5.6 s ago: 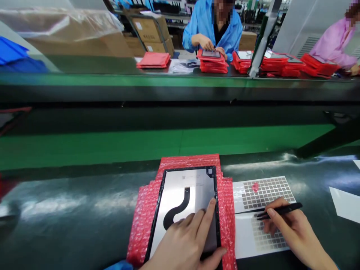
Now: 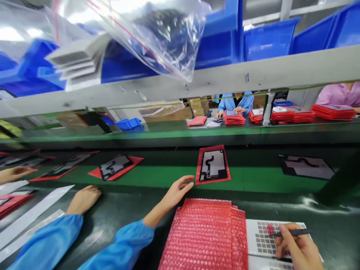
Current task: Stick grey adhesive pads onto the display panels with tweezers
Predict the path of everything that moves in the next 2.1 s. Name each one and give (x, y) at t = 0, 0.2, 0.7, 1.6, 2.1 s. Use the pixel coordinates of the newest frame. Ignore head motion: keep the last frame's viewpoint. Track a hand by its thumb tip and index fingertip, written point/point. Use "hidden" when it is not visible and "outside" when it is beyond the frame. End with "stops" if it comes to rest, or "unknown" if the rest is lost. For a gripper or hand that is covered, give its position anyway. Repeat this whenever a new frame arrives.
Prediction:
black tweezers: (291, 233) (287, 232) (277, 226) (275, 225) (281, 225)
left hand: (194, 180)/(194, 177) (173, 216)/(177, 198) (182, 252)/(179, 220) (183, 251)/(183, 221) (183, 250)/(178, 218)
right hand: (279, 225)/(277, 231) (276, 225)/(275, 232) (264, 223)/(268, 231) (262, 221)/(268, 233) (272, 219)/(272, 232)

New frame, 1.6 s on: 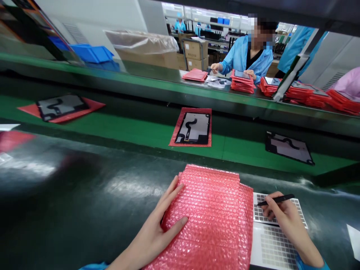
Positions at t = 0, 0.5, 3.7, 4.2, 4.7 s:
black tweezers: (276, 200) (284, 201) (281, 209) (281, 207) (261, 207)
display panel with ribbon cable: (289, 148) (289, 148) (215, 162) (203, 224) (203, 224)
left hand: (183, 212)/(183, 185) (183, 211)/(177, 181) (199, 164)/(207, 165) unknown
right hand: (266, 196)/(265, 204) (277, 196)/(271, 204) (279, 204)/(267, 205) (276, 202)/(268, 204) (255, 203)/(251, 208)

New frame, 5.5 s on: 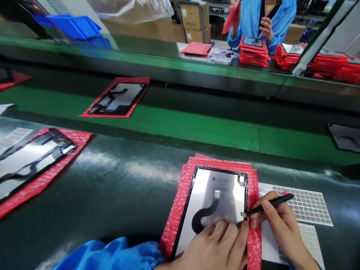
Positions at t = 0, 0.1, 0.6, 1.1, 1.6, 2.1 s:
black tweezers: (271, 204) (270, 204) (271, 203) (318, 217) (309, 234) (306, 229)
left hand: (247, 251)/(245, 223) (247, 251)/(246, 224) (245, 249)/(245, 218) (235, 244)/(244, 216) (237, 246)/(241, 215) (240, 251)/(242, 215)
right hand: (262, 200)/(257, 210) (262, 200)/(257, 211) (261, 200)/(258, 211) (304, 211)/(295, 215) (295, 229)/(290, 236) (293, 225)/(289, 231)

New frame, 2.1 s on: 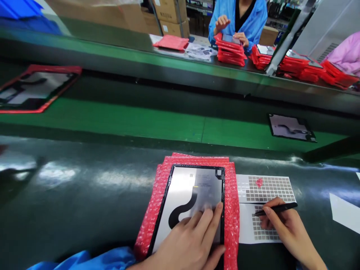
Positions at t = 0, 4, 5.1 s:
black tweezers: (276, 209) (278, 186) hidden
display panel with ribbon cable: (190, 214) (185, 212) (108, 104)
red bubble wrap sleeve: (190, 210) (182, 210) (106, 106)
display panel with ribbon cable: (291, 127) (291, 127) (226, 120)
left hand: (218, 239)/(220, 206) (173, 170)/(173, 153) (210, 115)/(204, 116)
right hand: (265, 208)/(263, 214) (267, 180)/(263, 184) unknown

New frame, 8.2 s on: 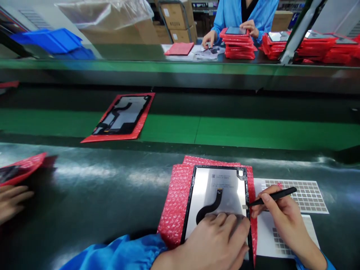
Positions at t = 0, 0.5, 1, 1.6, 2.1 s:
black tweezers: (272, 197) (272, 197) (274, 195) (307, 220) (308, 231)
left hand: (243, 244)/(247, 224) (243, 241)/(248, 214) (242, 240)/(248, 210) (239, 239)/(247, 208) (240, 239)/(245, 206)
right hand: (262, 192)/(260, 201) (261, 194)/(259, 201) (263, 191)/(259, 200) (292, 214)/(286, 220) (291, 224)/(288, 231)

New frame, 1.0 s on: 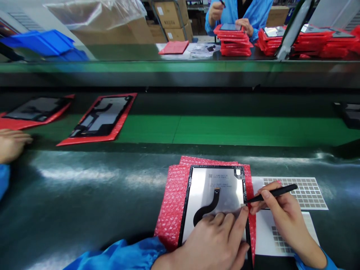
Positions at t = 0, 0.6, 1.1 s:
black tweezers: (272, 194) (306, 217) (308, 228)
right hand: (261, 190)/(257, 198) (291, 211)/(285, 218) (290, 222)/(287, 228)

